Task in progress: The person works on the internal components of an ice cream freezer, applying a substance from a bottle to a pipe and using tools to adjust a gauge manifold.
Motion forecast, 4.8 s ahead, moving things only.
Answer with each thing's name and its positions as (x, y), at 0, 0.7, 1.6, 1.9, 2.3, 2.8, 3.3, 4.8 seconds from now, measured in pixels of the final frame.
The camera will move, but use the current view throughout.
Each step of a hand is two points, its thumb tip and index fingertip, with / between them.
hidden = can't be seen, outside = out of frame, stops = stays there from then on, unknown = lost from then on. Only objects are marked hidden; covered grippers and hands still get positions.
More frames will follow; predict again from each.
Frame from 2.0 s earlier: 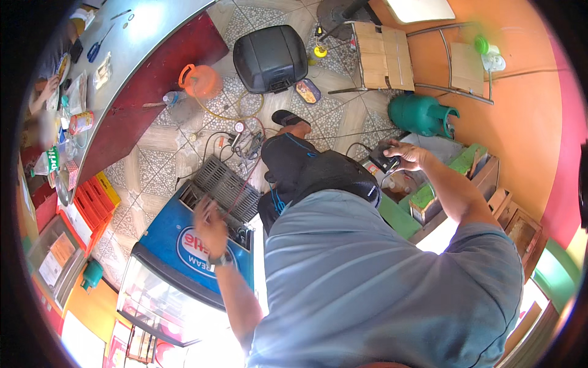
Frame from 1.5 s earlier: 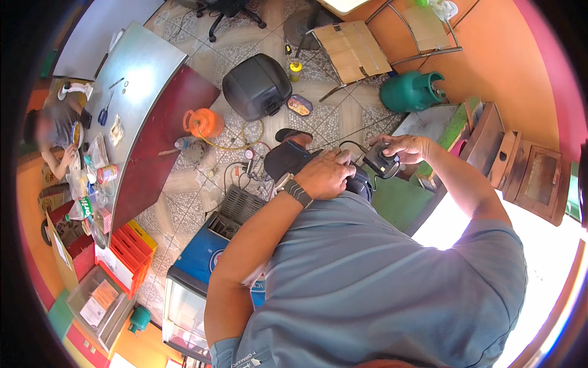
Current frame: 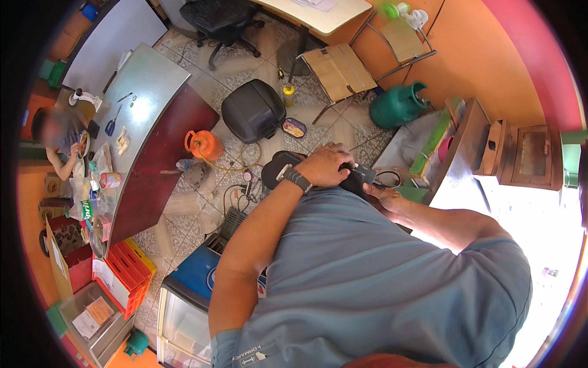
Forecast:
small black device with cable: (362, 175) (371, 193) hidden hidden hidden hidden hidden hidden
left hand: (346, 173)/(350, 167) (353, 185)/(358, 174) (318, 191)/(316, 187) (338, 184)/(329, 179) (343, 178)/(339, 171) (344, 173)/(343, 161) (344, 169)/(345, 158) (337, 171)/(334, 163)
right hand: (364, 184)/(362, 182) (367, 206)/(369, 178) (353, 204)/(340, 174) (361, 205)/(347, 175) (367, 205)/(355, 173) (369, 198)/(360, 170) (369, 199)/(362, 168) (348, 174)/(356, 172)

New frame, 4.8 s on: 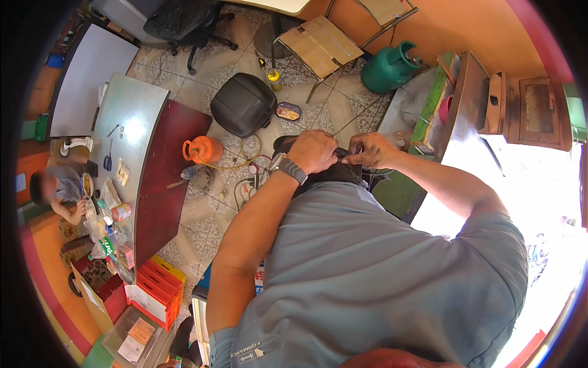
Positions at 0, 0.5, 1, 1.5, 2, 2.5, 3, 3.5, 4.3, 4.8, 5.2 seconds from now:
left hand: (333, 158)/(329, 150) (332, 161)/(326, 154) (332, 157)/(329, 151) (320, 157)/(323, 150) (330, 152)/(329, 148) (325, 155)/(318, 138) (320, 164)/(317, 156) (325, 168)/(322, 161) (327, 193)/(328, 191) (314, 126)/(316, 126) (280, 139)/(281, 137)
right hand: (345, 160)/(354, 155) (358, 177)/(352, 161) (355, 177)/(345, 157) (354, 176)/(340, 154) (352, 173)/(342, 152) (330, 154)/(328, 154) (329, 155)/(329, 150) (361, 154)/(359, 152) (316, 148)/(316, 137) (322, 81)/(320, 82) (343, 67)/(342, 68)

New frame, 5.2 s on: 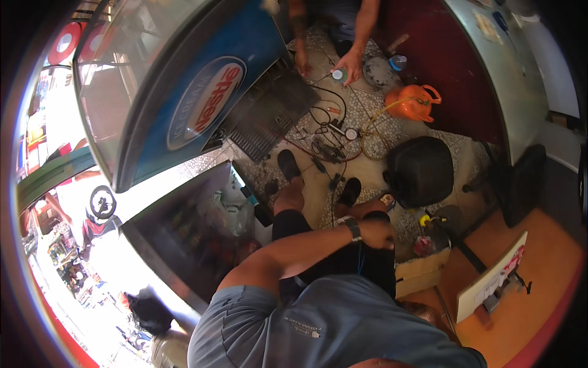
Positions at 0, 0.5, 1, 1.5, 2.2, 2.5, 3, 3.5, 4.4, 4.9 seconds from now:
clear plastic bottle of green soapy liquid with blue label: (339, 75) (339, 75) (327, 81) (283, 123) (252, 130) (246, 134) (247, 134) (245, 135) (236, 145) (251, 144)
left hand: (390, 246)/(389, 241) (296, 139)/(295, 137) (289, 157)/(289, 157) (294, 152)/(295, 150) (297, 151)/(299, 149) (297, 150)/(299, 149) (296, 151)/(298, 149) (295, 151)/(297, 149) (294, 151)/(298, 150) (273, 152)/(275, 150)
right hand: (401, 312)/(399, 305) (368, 121)/(379, 108) (339, 75)/(353, 63) (302, 117)/(305, 103) (270, 110)/(277, 104) (265, 107)/(270, 107) (266, 109)/(270, 109) (260, 112)/(265, 111) (246, 137)/(250, 126) (270, 140)/(266, 124)

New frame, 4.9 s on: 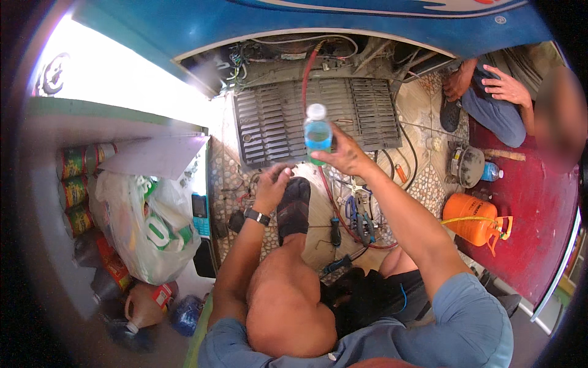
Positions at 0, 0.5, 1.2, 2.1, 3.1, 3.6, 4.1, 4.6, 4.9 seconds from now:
clear plastic bottle of green soapy liquid with blue label: (318, 135) (350, 121) (328, 115) (347, 110) (353, 94) (357, 108) (353, 92) (354, 90) (354, 86)
left hand: (289, 171)/(292, 169) (329, 197)/(329, 196) (320, 195)/(322, 192) (328, 198)/(330, 199) stops
right hand: (313, 152)/(321, 120) (334, 142)/(341, 120) (314, 144)/(322, 114) (337, 127)/(348, 102) (346, 101)/(357, 84) (344, 123)/(353, 102) (346, 102)/(355, 82) (349, 97)/(356, 81) (348, 93)/(356, 78)

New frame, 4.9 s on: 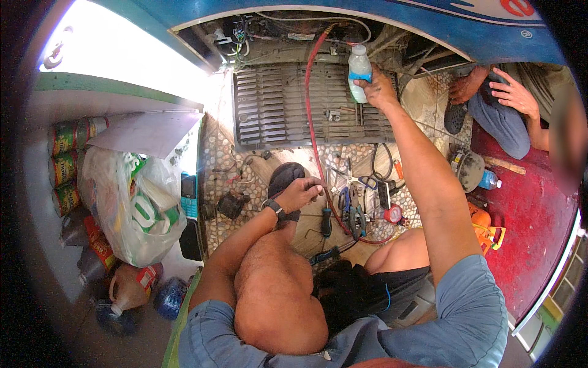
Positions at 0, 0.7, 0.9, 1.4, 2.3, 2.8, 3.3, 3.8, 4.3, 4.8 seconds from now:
clear plastic bottle of green soapy liquid with blue label: (360, 75) (377, 91) (374, 92) (361, 92) (362, 69) (360, 69) (353, 75) (346, 77) (357, 74) (365, 71)
right hand: (354, 81)/(363, 67) (362, 103)/(373, 85) (357, 102)/(366, 85) (357, 96)/(370, 77) (360, 75)/(374, 60) (357, 75)/(367, 59) (352, 81)/(363, 67) (336, 83)/(352, 68) (351, 75)/(366, 56) (361, 70)/(372, 54)

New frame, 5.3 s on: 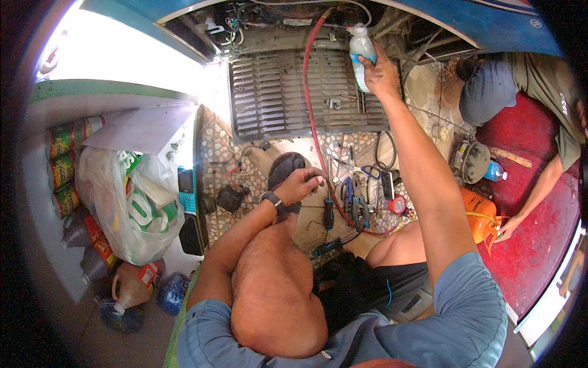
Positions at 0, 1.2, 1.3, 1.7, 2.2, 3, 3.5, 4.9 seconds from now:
clear plastic bottle of green soapy liquid with blue label: (363, 58) (334, 67) (342, 69) (364, 60) (341, 52) (330, 59) (341, 59) (349, 66)
left hand: (322, 179)/(326, 179) (321, 179)/(325, 180) (321, 178)/(325, 180) (321, 178)/(324, 180) (320, 178)/(324, 180) (320, 178)/(324, 180) (321, 178)/(324, 179) (324, 71)/(323, 64)
right hand: (359, 57)/(371, 41) (328, 59)/(340, 48) (337, 66)/(351, 50) (359, 58)/(372, 41) (339, 57)/(350, 39) (325, 52)/(338, 43) (336, 53)/(352, 39) (341, 64)/(356, 52)

